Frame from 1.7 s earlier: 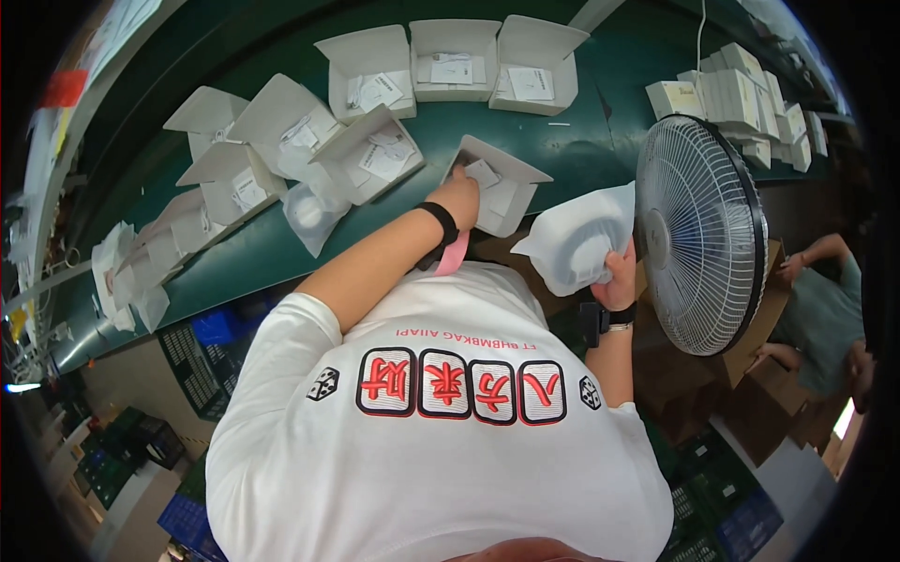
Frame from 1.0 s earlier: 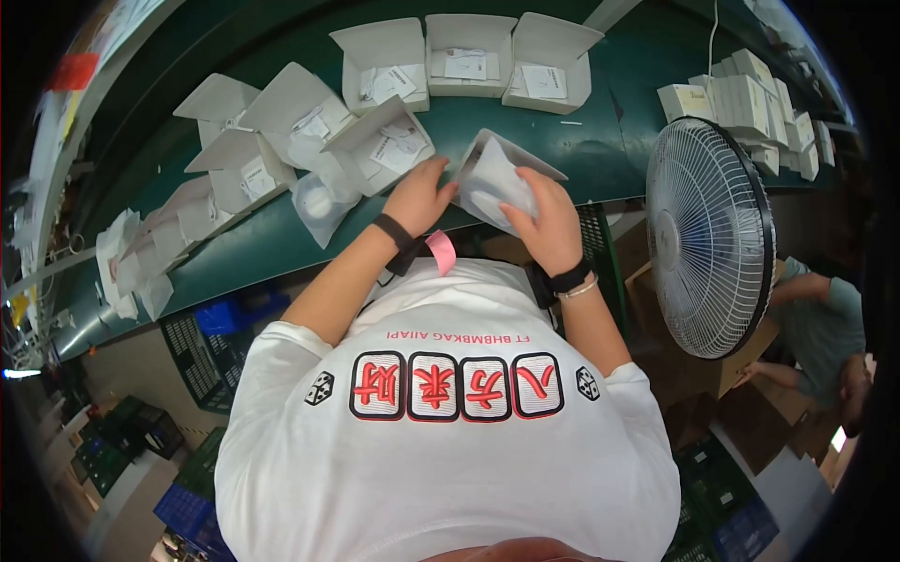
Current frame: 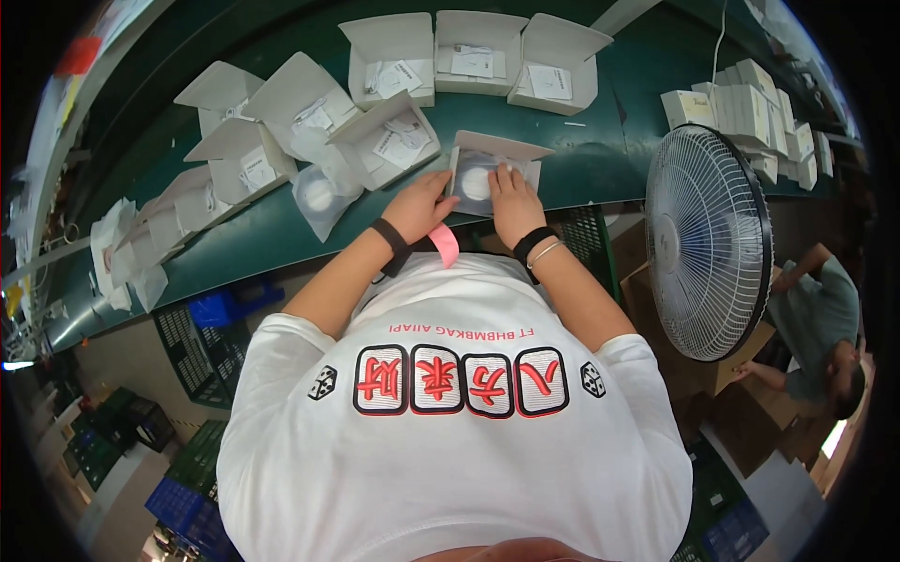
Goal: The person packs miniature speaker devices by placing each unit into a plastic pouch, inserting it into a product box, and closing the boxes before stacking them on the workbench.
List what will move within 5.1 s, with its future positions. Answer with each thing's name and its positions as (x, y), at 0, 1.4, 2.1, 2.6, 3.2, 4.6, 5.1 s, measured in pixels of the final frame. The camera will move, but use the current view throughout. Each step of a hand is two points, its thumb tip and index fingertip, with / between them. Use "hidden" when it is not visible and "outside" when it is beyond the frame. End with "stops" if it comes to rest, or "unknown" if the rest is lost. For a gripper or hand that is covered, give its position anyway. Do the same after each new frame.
white Blessed product box: (495, 174) (544, 168) stops
white Blessed product box: (388, 142) (420, 179) (430, 171) (430, 171) hidden (437, 172) (434, 178)
mini speaker in plastic pouch: (478, 183) (529, 173) stops
mini speaker in plastic pouch: (322, 192) (336, 172) (290, 201) (293, 220) (316, 222) (404, 170) (411, 188)
left hand: (454, 200)/(450, 176) (358, 210)/(333, 168) (278, 247)/(311, 191) (248, 213)/(317, 195) (290, 190)/(359, 221) (395, 196)/(400, 165) (389, 206)/(390, 164)
right hand: (500, 205)/(495, 173) (464, 189)/(476, 164) (382, 262)/(385, 237) (341, 118)/(311, 121) (421, 128)/(425, 166) (440, 191)/(443, 152) (435, 184)/(429, 167)

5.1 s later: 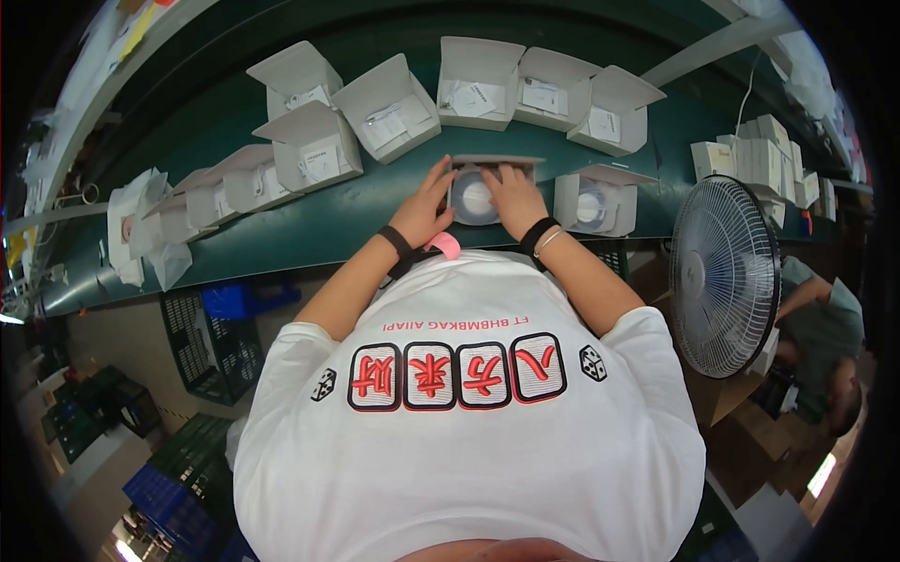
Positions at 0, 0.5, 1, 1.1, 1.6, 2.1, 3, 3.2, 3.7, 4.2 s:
white Blessed product box: (492, 190) (479, 187) (480, 186) (481, 187) (493, 191) (484, 192) (470, 201) (473, 198) (485, 200) (493, 201)
mini speaker in plastic pouch: (475, 198) (466, 191) (469, 189) (468, 189) (481, 193) (483, 197) (470, 219) hidden hidden hidden
left hand: (450, 212)/(456, 172) (439, 215)/(438, 177) (441, 222)/(444, 194) (440, 221)/(444, 194) (451, 227)/(458, 197) (455, 232)/(479, 196) (446, 228)/(481, 200) (442, 230)/(473, 204) (460, 234)/(469, 196) (471, 229)/(485, 200)
right hand: (495, 196)/(490, 179) (490, 222)/(476, 196) (491, 235)/(484, 207) (490, 232)/(483, 206) (517, 182)/(531, 166) (507, 184)/(517, 160) (507, 187)/(501, 180) (501, 216)/(499, 198) (503, 229)/(510, 210) (510, 234)/(523, 219)

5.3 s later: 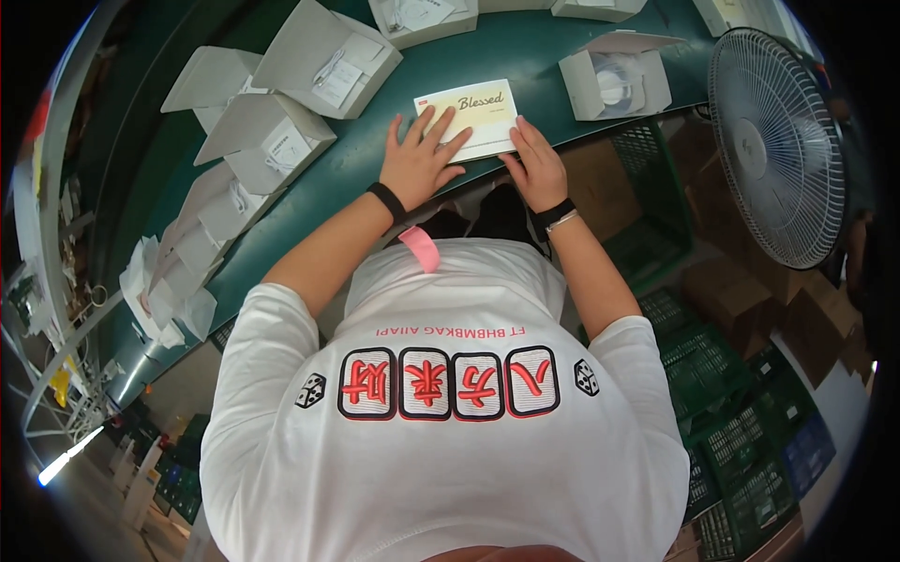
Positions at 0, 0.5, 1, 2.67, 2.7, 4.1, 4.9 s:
white Blessed product box: (616, 79) (616, 79) (616, 79) (427, 141) (429, 142) (475, 130) (472, 131)
white Blessed product box: (468, 121) (461, 123) (352, 161) (319, 182) stops
left hand: (460, 168)/(470, 128) (458, 171)/(468, 125) (356, 208)/(351, 172) (436, 182)/(453, 133) (436, 181)/(453, 134) (465, 170)/(465, 127) (456, 174)/(460, 128)
right hand: (509, 154)/(512, 130) (510, 163)/(507, 137) (614, 106)/(636, 88) (465, 75)/(448, 88) (465, 91)/(450, 97) (518, 157)/(524, 136) (521, 166)/(521, 138)

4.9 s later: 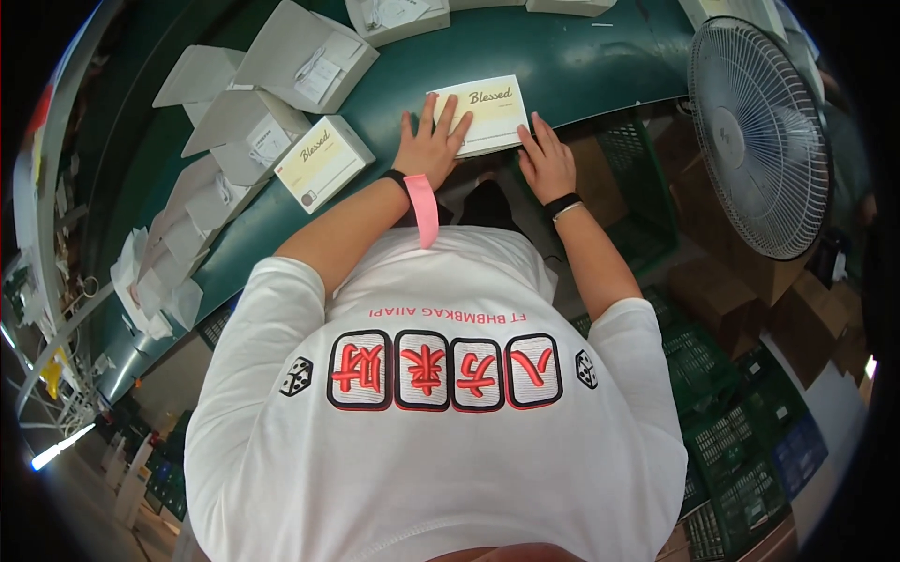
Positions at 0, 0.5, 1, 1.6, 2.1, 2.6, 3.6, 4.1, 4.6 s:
white Blessed product box: (478, 117) (469, 120) (462, 121) (317, 158) (387, 133) (619, 70) outside stops
white Blessed product box: (323, 163) (323, 163) (323, 163) (361, 174) (398, 164) (607, 109) (691, 0) outside outside
white Blessed product box: (570, 4) (570, 4) (570, 4) (570, 4) (570, 4) (570, 4) (570, 4) (570, 4) outside
left hand: (458, 162)/(465, 115) (472, 159)/(473, 110) (445, 145)/(422, 102) (308, 190)/(290, 176) (363, 155)/(368, 147) (589, 83)/(584, 79) outside (688, 29)/(681, 21) (472, 37)/(459, 26)
right hand: (523, 154)/(523, 127) (485, 168)/(477, 128) (501, 120)/(508, 95) (356, 148)/(358, 120) (436, 119)/(423, 113) (659, 88)/(643, 76) outside/(720, 6) (689, 16)/(695, 29) outside

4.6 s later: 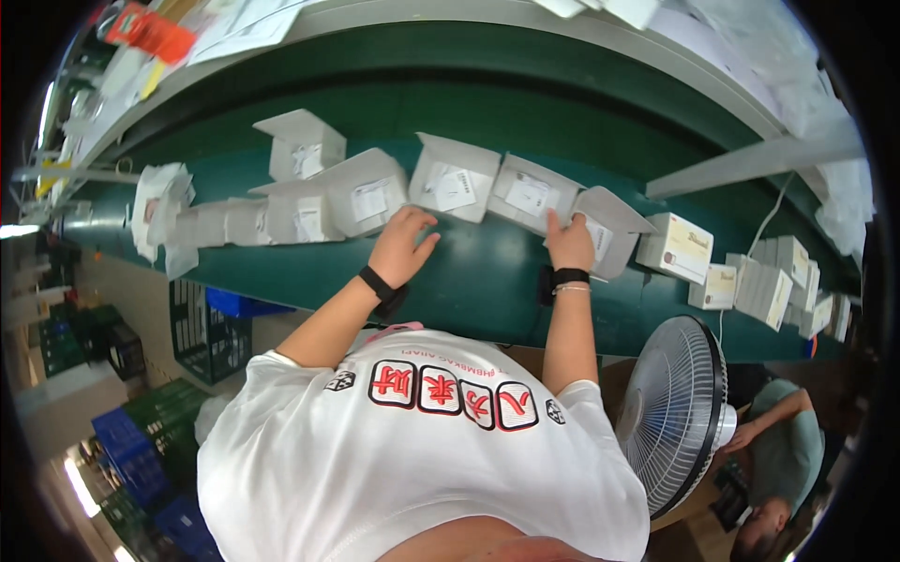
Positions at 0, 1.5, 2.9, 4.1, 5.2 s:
white Blessed product box: (532, 195) (407, 276) (381, 285) stops
white Blessed product box: (605, 233) (493, 297) (485, 300) stops
mini speaker in plastic pouch: (180, 256) (180, 256) (174, 249) (278, 289) (303, 372)
left hand: (436, 239)/(435, 225) (324, 295)/(324, 273) (150, 259)/(159, 250) (226, 274)/(253, 262) (305, 352)/(308, 365)
right hand: (556, 216)/(578, 215) (434, 298)/(454, 284) (376, 337)/(382, 307) (319, 263)/(313, 249) (434, 288)/(416, 298)

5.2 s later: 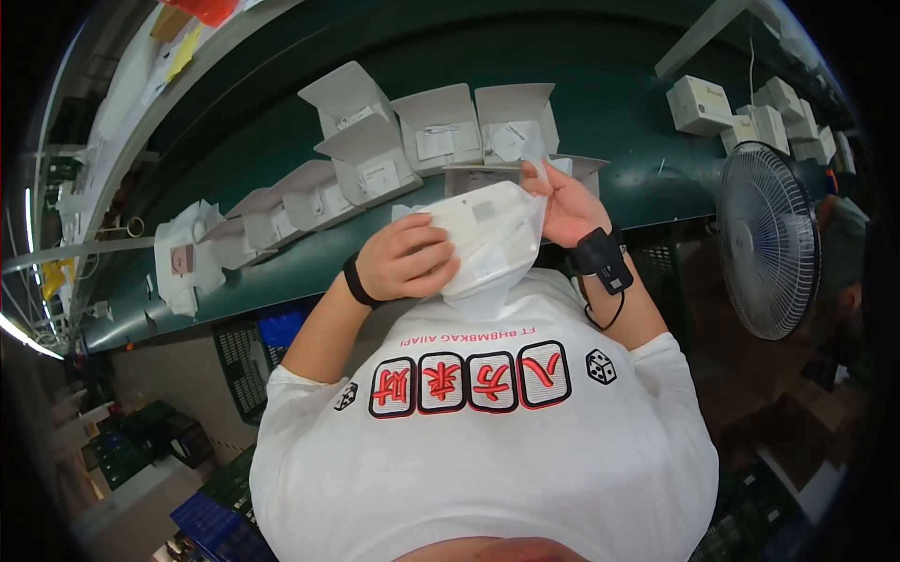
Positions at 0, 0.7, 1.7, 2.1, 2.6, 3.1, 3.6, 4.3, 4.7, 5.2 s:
white Blessed product box: (574, 178) (574, 178) (558, 193) (557, 193) (563, 191) stops
mini speaker in plastic pouch: (481, 236) (503, 245) (550, 162) (536, 194) (540, 199) (556, 196) stops
mini speaker in plastic pouch: (201, 229) (201, 229) (201, 229) (201, 229) (201, 229) (201, 229) (210, 232) (153, 265) (213, 291) (420, 206)
left hand: (440, 259)/(455, 264) (475, 265)/(494, 245) (501, 244)/(519, 218) (501, 242)/(517, 219) (496, 245)/(508, 224) (263, 276)/(260, 285) (233, 261)/(219, 270) (126, 289)/(136, 261) (175, 307)/(193, 264) (409, 231)/(424, 229)
right hand: (540, 160)/(532, 169) (510, 253)/(505, 234) (570, 208)/(574, 169) (558, 219)/(553, 185) (556, 237)/(538, 208) (598, 228)/(588, 190) (517, 267)/(513, 229) (392, 253)/(381, 236) (414, 258)/(400, 239) (416, 251)/(401, 204)

